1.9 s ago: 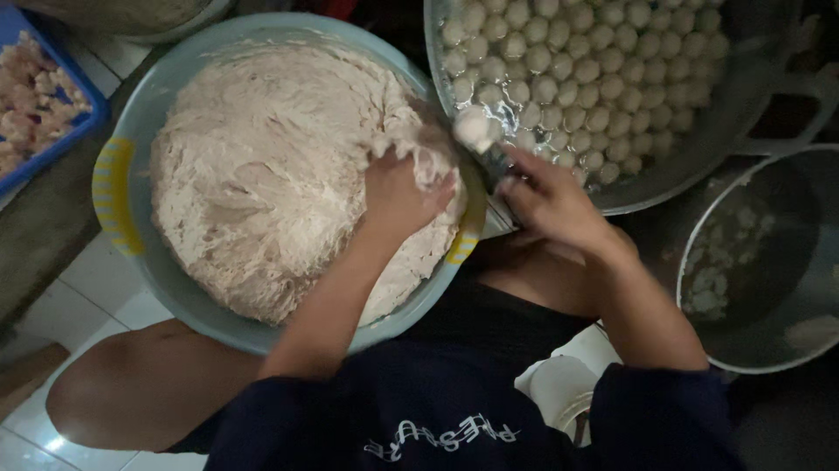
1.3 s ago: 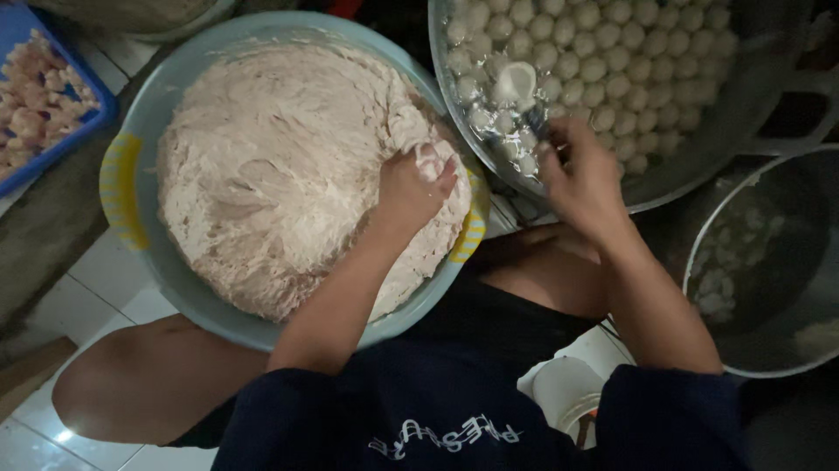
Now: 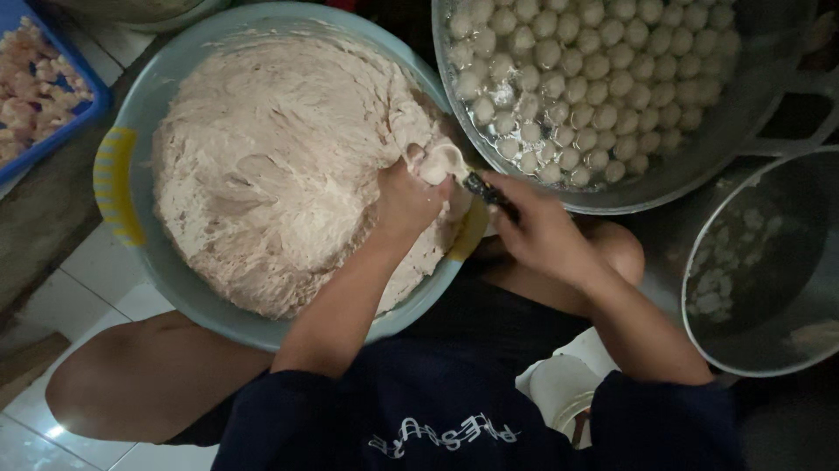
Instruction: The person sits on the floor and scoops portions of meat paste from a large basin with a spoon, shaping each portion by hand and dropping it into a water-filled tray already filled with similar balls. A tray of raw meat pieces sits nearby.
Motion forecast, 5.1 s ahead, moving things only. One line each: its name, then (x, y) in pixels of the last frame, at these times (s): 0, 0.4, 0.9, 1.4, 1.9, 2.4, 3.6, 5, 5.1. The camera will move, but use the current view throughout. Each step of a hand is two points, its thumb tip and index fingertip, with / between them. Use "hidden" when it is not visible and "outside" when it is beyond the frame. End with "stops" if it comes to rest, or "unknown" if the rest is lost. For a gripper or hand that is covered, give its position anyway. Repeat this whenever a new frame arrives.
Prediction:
white scoop spoon with black handle: (475, 183) (466, 189) (542, 131) (513, 148) (470, 185) (529, 124) (474, 183) (509, 141) (514, 131)
left hand: (452, 176)/(434, 159) (389, 171)/(363, 152) (449, 213)/(403, 213) (445, 154)/(433, 141) (447, 166)/(440, 150) (446, 194)/(423, 173) (431, 154)/(413, 150) (409, 127)/(387, 115) (426, 128)/(408, 105)
right hand: (494, 211)/(482, 170) (494, 219)/(475, 178) (553, 152)/(557, 125) (529, 178)/(533, 148) (488, 210)/(478, 179) (532, 146)/(536, 111) (505, 209)/(491, 173) (520, 172)/(514, 135) (529, 159)/(525, 122)

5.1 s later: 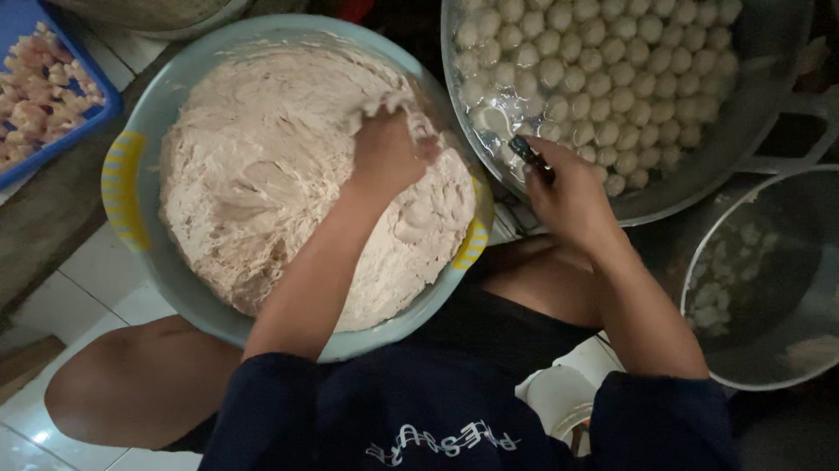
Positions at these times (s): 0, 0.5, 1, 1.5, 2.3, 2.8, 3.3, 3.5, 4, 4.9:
white scoop spoon with black handle: (518, 145) (537, 140) (547, 136) (485, 184) (508, 170) (478, 201) (541, 141) (485, 198) (502, 170) (522, 156)
left hand: (432, 141)/(414, 118) (398, 136)/(381, 108) (439, 164)/(427, 162) (459, 176)/(442, 156) (455, 177)/(439, 166) (455, 183)/(445, 165) (456, 184)/(436, 166) (457, 187)/(442, 171) (444, 210)/(410, 205) (456, 166)/(441, 147)
right hand: (532, 172)/(529, 137) (537, 161)/(544, 143) (554, 161)/(558, 135) (503, 209)/(494, 176) (528, 196)/(528, 170) (504, 229)/(488, 197) (547, 172)/(544, 152) (505, 226)/(495, 186) (518, 199)/(509, 169) (527, 187)/(524, 160)

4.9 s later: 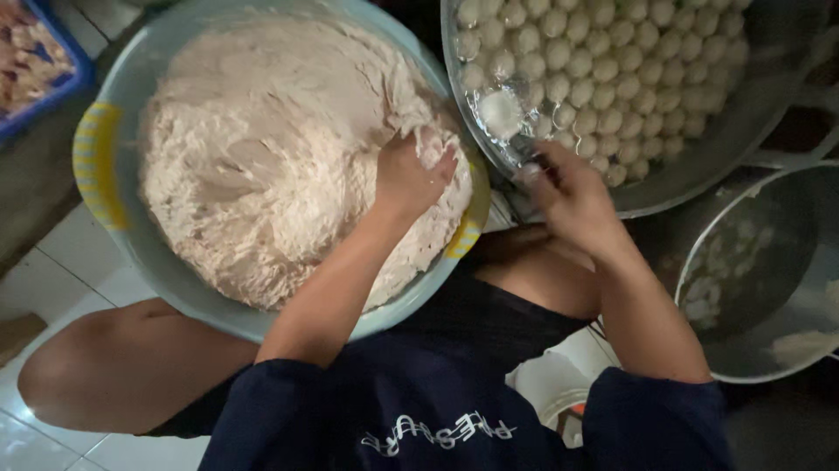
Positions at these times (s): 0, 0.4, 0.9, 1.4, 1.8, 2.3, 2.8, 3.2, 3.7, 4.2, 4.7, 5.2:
white scoop spoon with black handle: (520, 143) (474, 180) (546, 123) (477, 186) (533, 125) (477, 186) (532, 128) (540, 141) (501, 169) (473, 187) (536, 112) (539, 126)
pale pink meat paste: (299, 161) (293, 157) (296, 160) (291, 158) (296, 163) (293, 166) (313, 174) (306, 169) (299, 165) (298, 164) (303, 164) (306, 165)
left hand: (452, 151)/(437, 131) (456, 164)/(448, 143) (459, 160)/(448, 140) (452, 162)/(446, 153) (469, 173)/(437, 155) (454, 170)/(446, 152) (243, 109)/(147, 89) (344, 18)/(294, 35) (458, 155)/(440, 136) (451, 170)/(445, 138) (457, 160)/(441, 144) (424, 174)/(411, 179)
right hand: (524, 175)/(522, 146) (494, 207)/(483, 165) (550, 157)/(553, 115) (497, 215)/(484, 176) (544, 156)/(547, 112) (495, 215)/(487, 175) (540, 163)/(539, 121) (554, 169)/(556, 137) (521, 198)/(519, 172) (488, 216)/(472, 180) (542, 147)/(544, 115) (552, 155)/(552, 122)

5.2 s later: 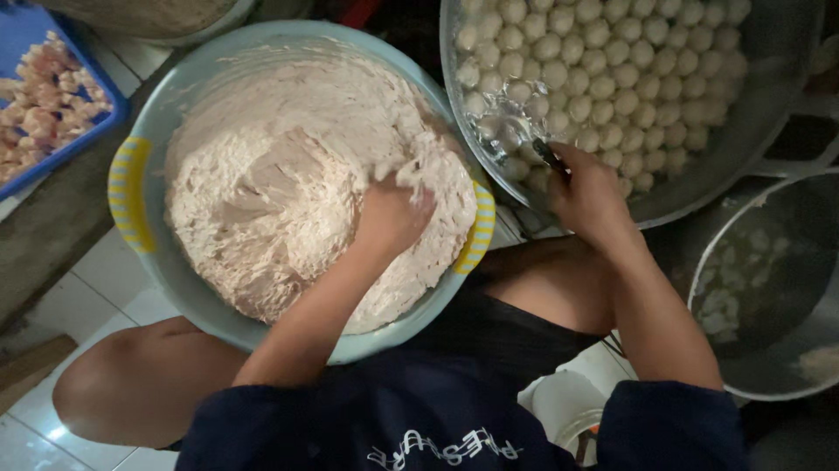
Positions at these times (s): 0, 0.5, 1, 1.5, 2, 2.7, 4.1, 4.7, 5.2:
white scoop spoon with black handle: (539, 145) (540, 151) (544, 148) (499, 189) (500, 182) (475, 203) (535, 146) (487, 192) (516, 159)
left hand: (430, 194)/(418, 199) (454, 156)/(431, 132) (422, 168)/(394, 160) (464, 179)/(448, 167) (457, 192)/(437, 171) (454, 188)/(445, 170) (455, 191)/(439, 179) (460, 185)/(448, 164) (458, 193)/(429, 172)
right hand: (553, 172)/(551, 141) (552, 178)/(551, 147) (559, 174)/(565, 151) (515, 217)/(507, 175) (524, 213)/(511, 176) (493, 230)/(483, 194) (547, 172)/(549, 142) (507, 218)/(498, 180) (532, 191)/(528, 161)

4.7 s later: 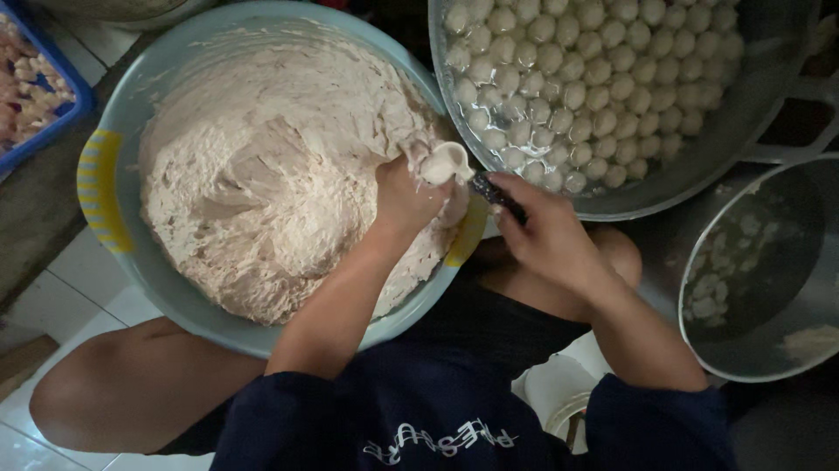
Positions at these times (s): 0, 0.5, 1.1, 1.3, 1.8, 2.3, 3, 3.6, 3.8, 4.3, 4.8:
white scoop spoon with black handle: (478, 183) (508, 148) (536, 125) (479, 177) (511, 134) (532, 105) (484, 179) (492, 175) (476, 194) (461, 204) (517, 132)
left hand: (451, 175)/(439, 154) (449, 184)/(419, 162) (448, 161)/(438, 152) (455, 170)/(440, 154) (452, 194)/(409, 173) (452, 172)/(439, 154) (455, 169)/(432, 157) (458, 168)/(444, 155) (459, 177)/(449, 165) (399, 169)/(382, 155) (438, 165)/(401, 171)
right hand: (499, 210)/(490, 171) (524, 181)/(520, 149) (546, 158)/(544, 120) (504, 210)/(494, 171) (524, 167)/(523, 127) (546, 142)/(554, 107) (509, 207)/(492, 175) (514, 207)/(506, 168) (496, 220)/(484, 178) (481, 232)/(463, 197) (526, 160)/(521, 132)

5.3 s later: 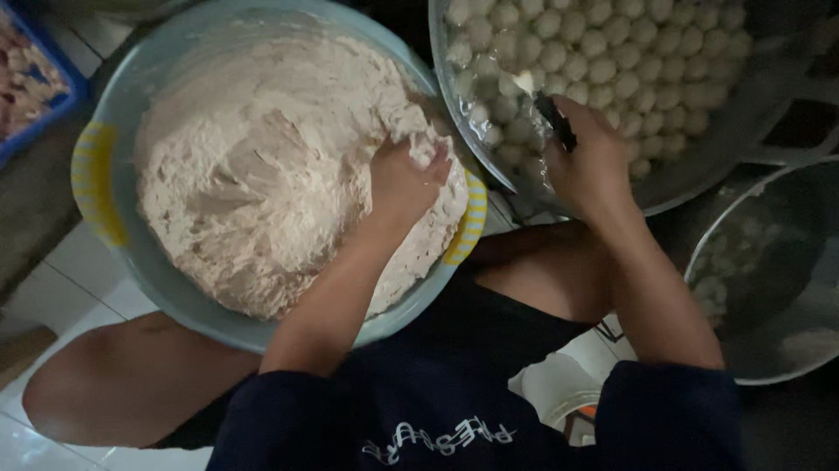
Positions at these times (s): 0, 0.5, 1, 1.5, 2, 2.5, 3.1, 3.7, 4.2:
white scoop spoon with black handle: (543, 105) (475, 177) (526, 115) (491, 171) (495, 160) (498, 169) (518, 129) (557, 108) (478, 171)
left hand: (444, 151)/(429, 141) (453, 164)/(441, 149) (447, 183)/(420, 151) (453, 160)/(440, 147) (458, 172)/(428, 149) (458, 163)/(447, 155) (428, 207)/(388, 197) (447, 158)/(431, 129) (456, 168)/(443, 148)
right hand: (553, 139)/(557, 100) (494, 206)/(482, 162) (533, 143)/(532, 102) (515, 205)/(503, 173) (508, 190)/(495, 158) (517, 202)/(509, 159) (520, 157)/(523, 118) (561, 137)/(564, 111) (498, 199)/(489, 159)

